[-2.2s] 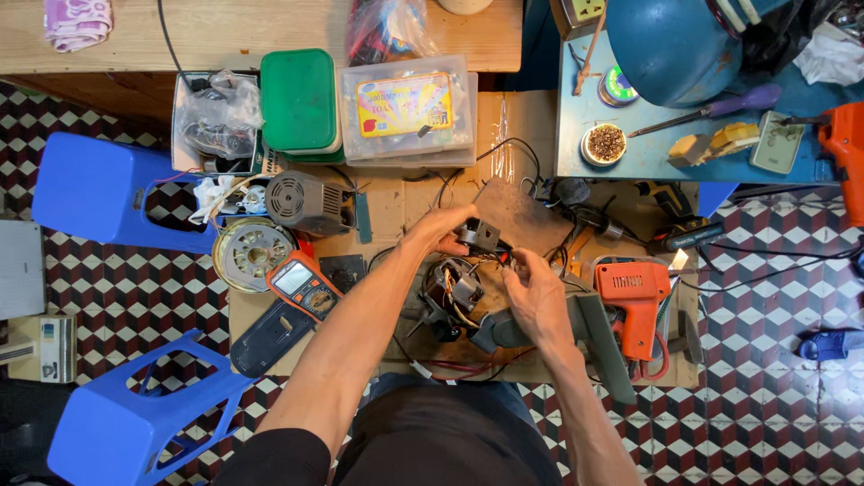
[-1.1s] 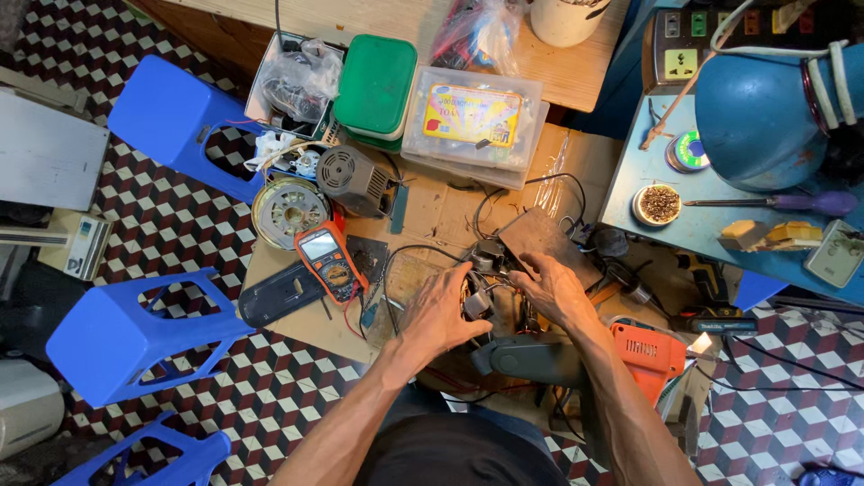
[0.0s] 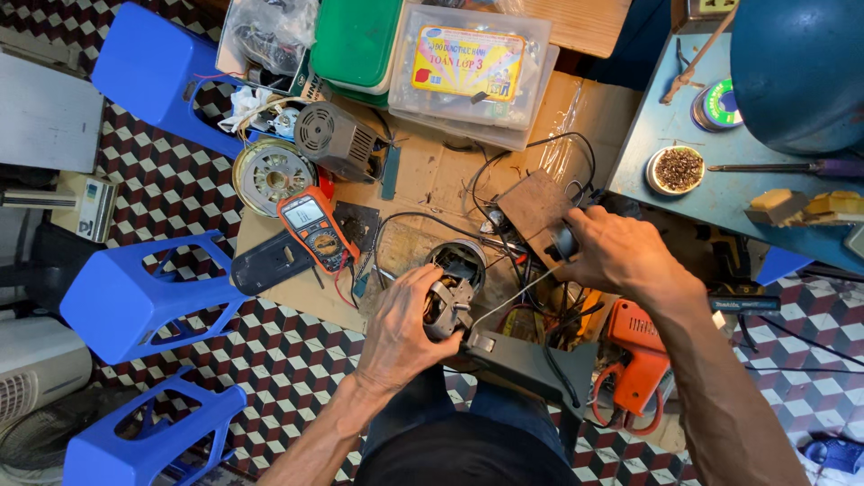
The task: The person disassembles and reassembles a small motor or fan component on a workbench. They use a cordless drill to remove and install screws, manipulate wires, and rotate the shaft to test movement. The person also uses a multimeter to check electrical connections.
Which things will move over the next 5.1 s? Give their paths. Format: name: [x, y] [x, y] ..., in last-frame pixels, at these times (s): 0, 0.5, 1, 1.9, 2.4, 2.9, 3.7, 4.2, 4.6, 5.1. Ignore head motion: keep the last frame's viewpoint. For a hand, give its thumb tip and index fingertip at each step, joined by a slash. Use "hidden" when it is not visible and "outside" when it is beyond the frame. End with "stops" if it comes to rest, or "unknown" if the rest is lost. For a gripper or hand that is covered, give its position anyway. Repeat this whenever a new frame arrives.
open fan motor with shaft: [447, 300] [443, 281] [422, 290] [441, 260] [445, 244] [435, 242] [440, 257] [451, 253] [456, 255] [449, 275]
small oscillation motor with black housing: [562, 242] [596, 258] [579, 369] [556, 274] [570, 258] [554, 224] [473, 192] [500, 209] [494, 205] [487, 199]
gray fan stand with control panel: [543, 370] [550, 335] [538, 325] [541, 325] [552, 311] [547, 307] [549, 323] stops
left hand: [458, 331]/[438, 269] [450, 308]/[428, 245] [435, 316]/[409, 255] [449, 286]/[430, 221] [462, 260]/[445, 196] [461, 257]/[444, 187] [471, 278]/[449, 212] [487, 270]/[471, 220] [491, 248]/[479, 213] [494, 221]/[505, 197]
right hand: [567, 269]/[575, 227] [591, 293]/[614, 253] [564, 405]/[568, 317] [536, 304]/[568, 264] [558, 285]/[592, 248] [552, 254]/[580, 215] [496, 211]/[469, 162] [531, 216]/[496, 193] [533, 223]/[509, 214] [509, 210]/[469, 159]

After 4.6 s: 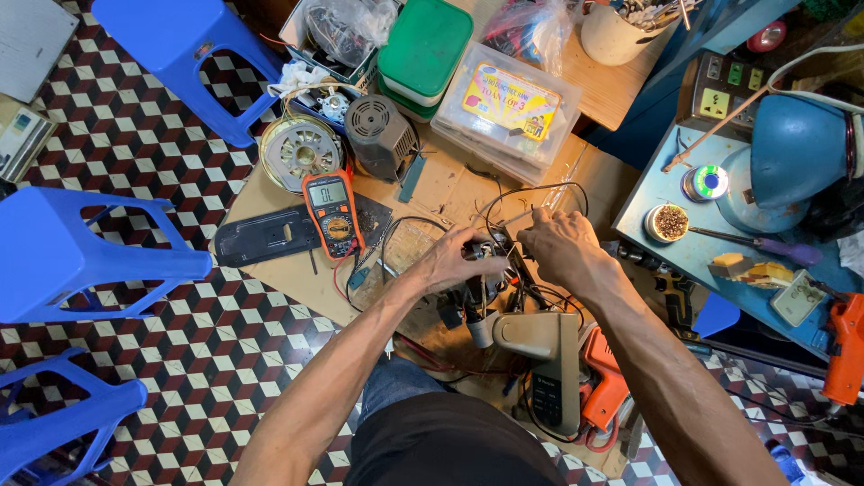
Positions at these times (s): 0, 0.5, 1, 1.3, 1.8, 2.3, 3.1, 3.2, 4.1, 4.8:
open fan motor with shaft: [481, 267] [472, 283] [472, 283] [472, 283] [472, 283] [472, 283] [472, 274] [471, 272] [464, 275] [464, 275]
small oscillation motor with black housing: [518, 233] [515, 227] [519, 213] [517, 216] [457, 241] [407, 277] [392, 265] [386, 269] hidden [580, 287]
gray fan stand with control panel: [547, 342] [547, 342] [547, 342] [547, 342] [547, 342] [547, 342] [559, 348] [564, 352] [557, 351] [547, 356]
left hand: [502, 270]/[489, 240] [510, 247]/[518, 230] [508, 202]/[518, 220] [505, 203]/[514, 219] [444, 248]/[460, 219] [382, 259]/[410, 250] [397, 237]/[409, 245] [390, 242]/[403, 251] [611, 393]/[619, 390] [589, 309]/[574, 273]
right hand: [544, 255]/[523, 244] [534, 238]/[505, 191] [538, 229]/[553, 199] [522, 249]/[516, 244] [482, 298]/[477, 282] [429, 348]/[433, 320] [492, 334]/[505, 309] [494, 330]/[509, 308] [481, 336]/[498, 301] [590, 263]/[580, 262]

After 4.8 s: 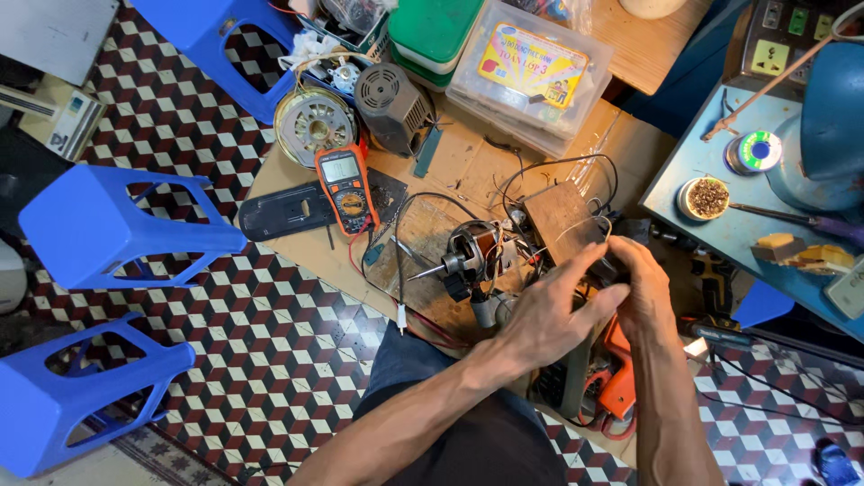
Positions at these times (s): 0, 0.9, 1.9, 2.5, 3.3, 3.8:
open fan motor with shaft: [477, 254] [463, 258] [485, 249] [488, 249] stops
small oscillation motor with black housing: [606, 269] [637, 242] stops
left hand: [607, 293]/[596, 253] [413, 284]/[408, 281] [430, 284]/[414, 268] [430, 291]/[418, 252] [434, 286]/[425, 260] [441, 268]/[436, 272]
right hand: [618, 242]/[609, 241] [487, 345]/[505, 293] [531, 378]/[560, 354] [515, 387]/[545, 363] [503, 401]/[532, 379] [499, 399]/[527, 375]

